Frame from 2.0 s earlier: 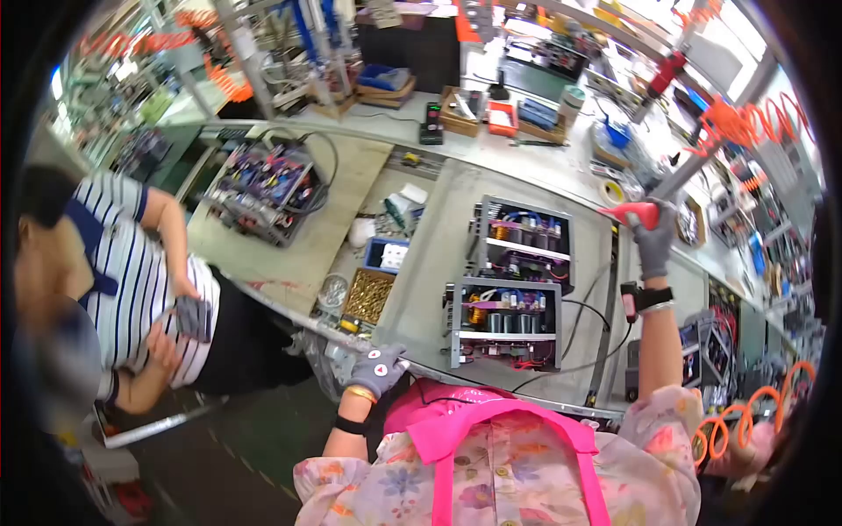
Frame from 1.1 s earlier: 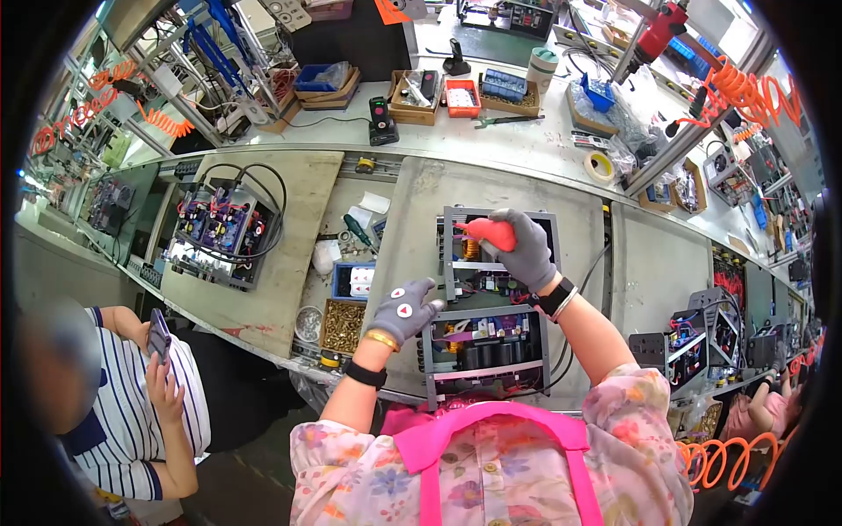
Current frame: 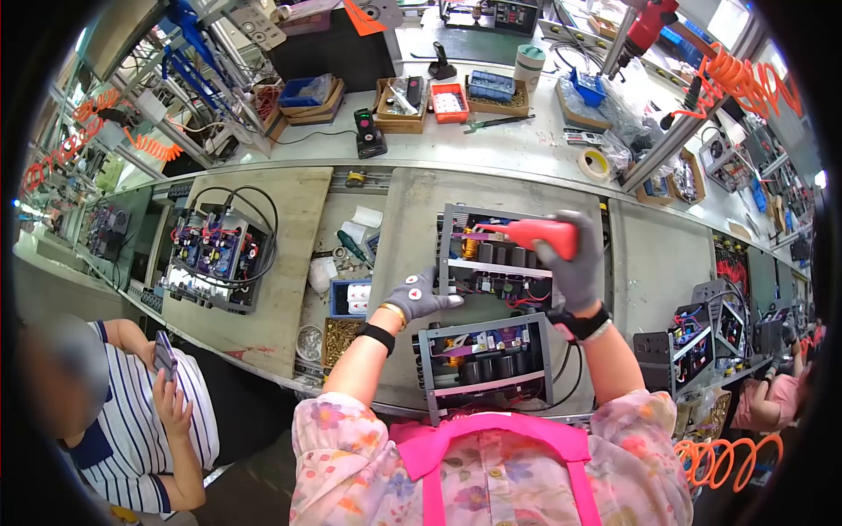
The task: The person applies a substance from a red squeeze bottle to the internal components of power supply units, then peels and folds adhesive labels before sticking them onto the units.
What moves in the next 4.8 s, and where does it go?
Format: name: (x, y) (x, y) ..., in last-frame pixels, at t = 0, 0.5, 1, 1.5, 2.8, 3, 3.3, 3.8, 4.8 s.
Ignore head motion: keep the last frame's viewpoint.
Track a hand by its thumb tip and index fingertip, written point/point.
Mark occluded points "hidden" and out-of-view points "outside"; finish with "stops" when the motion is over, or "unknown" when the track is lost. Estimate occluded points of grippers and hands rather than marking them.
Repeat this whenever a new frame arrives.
red squeeze bottle: (539, 235) (588, 298) (586, 296) (579, 295) (552, 242) (553, 242) (554, 242) (536, 229) (537, 234)
open gray power supply unit: (497, 258) (497, 259) (495, 257) (496, 253) (498, 243) (496, 242) (497, 243) (491, 244) (488, 243)
left hand: (460, 302)/(438, 275) (454, 311)/(436, 278) (455, 312)/(437, 279) (445, 309)/(440, 289) (462, 277)/(447, 276) (461, 278)/(446, 277) (462, 279)/(446, 278) (462, 282)/(443, 280) (458, 274)/(444, 274)
right hand: (540, 241)/(559, 216) (595, 301)/(610, 286) (590, 299)/(607, 284) (591, 301)/(605, 285) (552, 241)/(564, 222) (552, 240)/(564, 220) (554, 241)/(566, 220) (533, 227)/(545, 204) (529, 234)/(544, 208)

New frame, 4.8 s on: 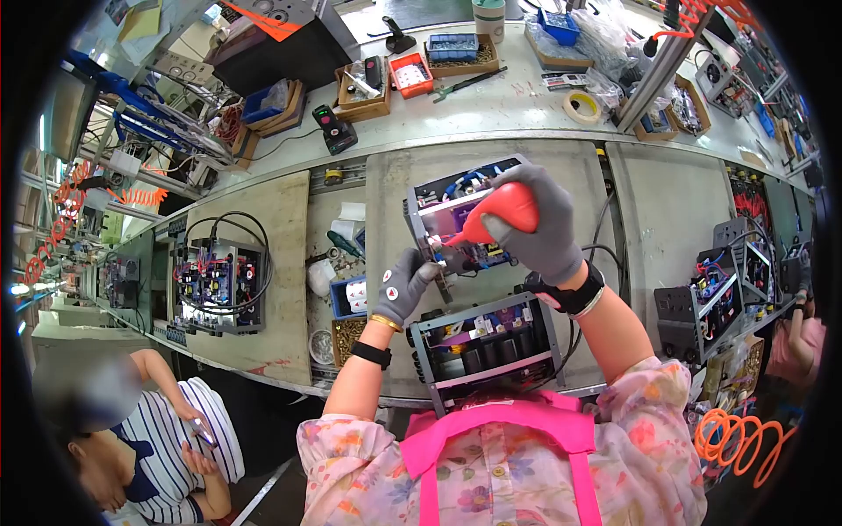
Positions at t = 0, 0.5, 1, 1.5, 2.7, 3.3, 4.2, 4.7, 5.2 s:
red squeeze bottle: (499, 213) (499, 237) (492, 239) (512, 241) (494, 217) (485, 215) (468, 207) (551, 335) (470, 392)
open gray power supply unit: (467, 221) (488, 211) (491, 211) (486, 208) (474, 183) (466, 177) stops
left hand: (435, 263)/(426, 263) (428, 243)/(425, 231) (427, 242)/(425, 231) (425, 233)/(429, 232) (402, 191)/(414, 202) (400, 182)/(412, 193) (390, 234)/(396, 244) (498, 462)/(521, 435) outside
right hand: (489, 215)/(500, 181) (486, 244)/(502, 216) (477, 249)/(492, 219) (502, 250)/(517, 216) (481, 231)/(497, 198) (478, 228)/(486, 197) (461, 219)/(468, 190) (563, 348)/(587, 308) (468, 397)/(481, 390)

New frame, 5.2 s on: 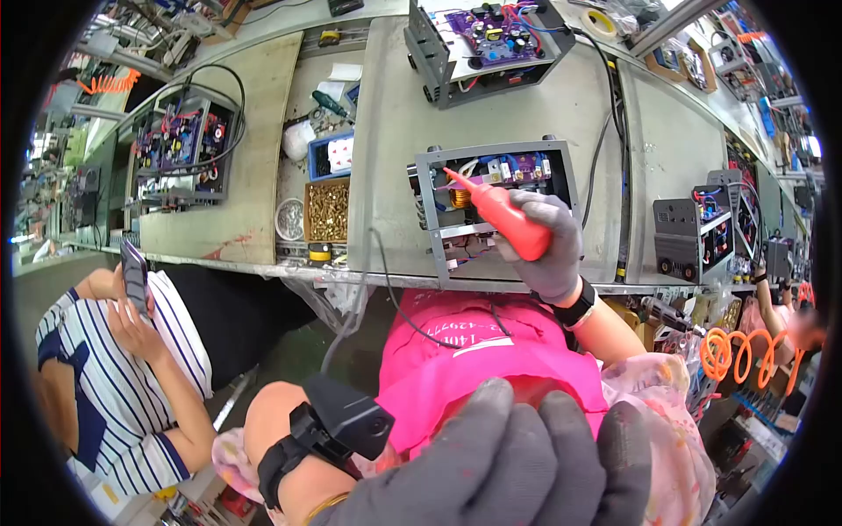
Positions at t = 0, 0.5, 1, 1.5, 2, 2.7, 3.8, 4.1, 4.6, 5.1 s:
red squeeze bottle: (507, 220) (477, 222) (506, 228) (612, 295) (622, 311) (626, 276) (616, 266) (621, 272) (547, 286) (544, 289)
left hand: (573, 424)/(612, 412) (396, 320)/(392, 293) (419, 299)/(416, 279) (448, 285)/(427, 239) (459, 276)/(442, 232) (455, 282)/(438, 238) (456, 282)/(441, 245) (457, 281)/(444, 244) (459, 282)/(442, 243) (458, 282)/(439, 249)
right hand: (497, 236)/(528, 208) (472, 231)/(492, 212) (495, 244)/(527, 214) (620, 305)/(633, 287) (637, 323)/(639, 306) (630, 279)/(653, 266) (621, 267)/(641, 255) (629, 273)/(644, 261) (534, 291)/(561, 272) (532, 294)/(558, 275)

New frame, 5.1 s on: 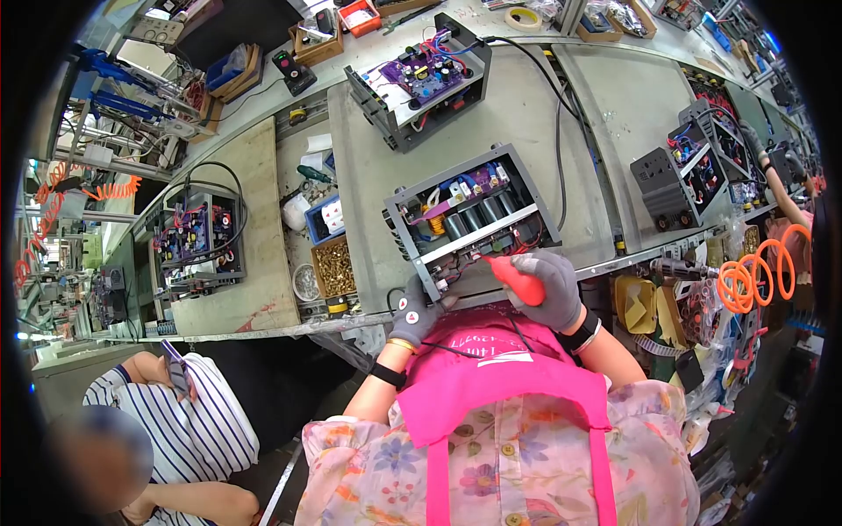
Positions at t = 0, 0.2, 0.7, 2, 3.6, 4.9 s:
red squeeze bottle: (516, 280) (515, 280) (487, 292) (463, 253) (522, 265) hidden
open gray power supply unit: (472, 220) (472, 219) (473, 220) (459, 186) (436, 155) (439, 168)
left hand: (455, 298)/(432, 274) (454, 302)/(430, 272) (451, 304)/(428, 273) (394, 227)/(398, 233) (365, 168)/(392, 195) unknown
right hand: (510, 288)/(521, 263) (509, 286)/(519, 262) (480, 302)/(490, 272) (468, 275)/(470, 248) (513, 289)/(545, 262) unknown

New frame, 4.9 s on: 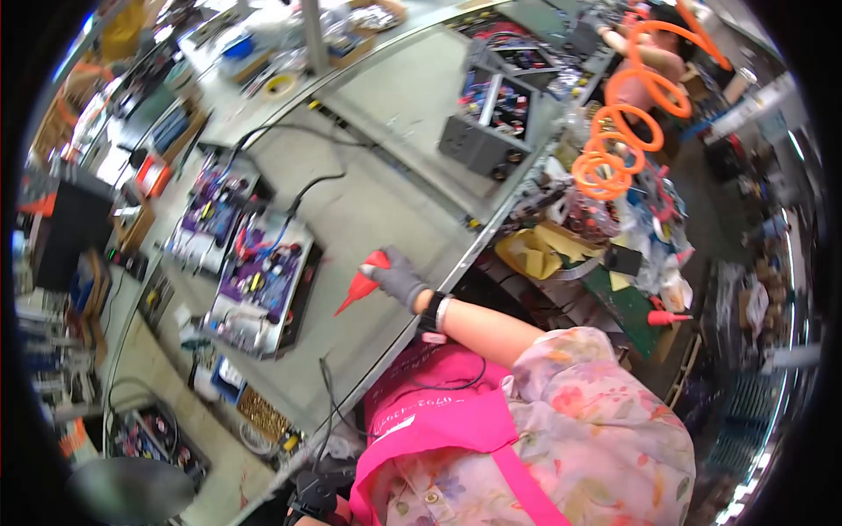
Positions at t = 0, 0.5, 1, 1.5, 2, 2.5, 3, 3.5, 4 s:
short white barcode label strip: hidden hidden (608, 200) (611, 176) (710, 142) (412, 317) (321, 461) (356, 424) (344, 394)

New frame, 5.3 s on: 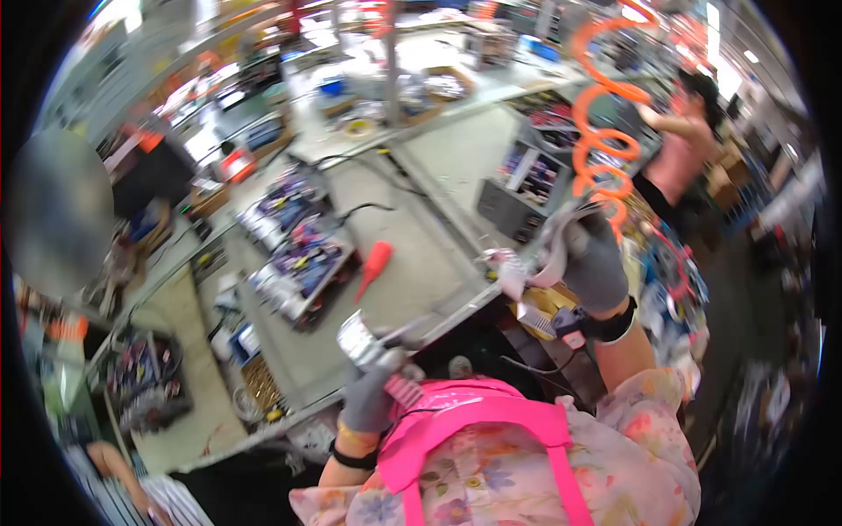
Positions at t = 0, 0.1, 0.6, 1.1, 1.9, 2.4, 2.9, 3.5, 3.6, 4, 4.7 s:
short white barcode label strip: (371, 355) (335, 348) (269, 427) (258, 433) (250, 427) (250, 415) (241, 411) (236, 389) (239, 390) (280, 416) (273, 400)
long barcode label strip: (546, 260) (462, 274) (316, 355) (309, 373) (314, 357) (318, 345) (301, 353) (324, 318) (334, 307) (331, 289) (342, 280)
left hand: (393, 359)/(394, 333) (378, 366)/(366, 332) (294, 420)/(279, 401) (279, 428)/(268, 408) (286, 413)/(276, 403) (292, 402)/(278, 393) (269, 395)/(263, 395) (282, 384)/(264, 367) (284, 385)/(261, 367) (256, 402)/(266, 387) (246, 392)/(251, 372)
right hand: (568, 231)/(558, 219) (447, 274)/(439, 248) (266, 407)/(254, 382) (250, 405)/(240, 385) (255, 409)/(237, 363) (269, 397)/(244, 331) (317, 370)/(311, 351) (302, 337)/(289, 331) (302, 321)/(287, 311) (282, 233)/(270, 221) (277, 193)/(271, 169)

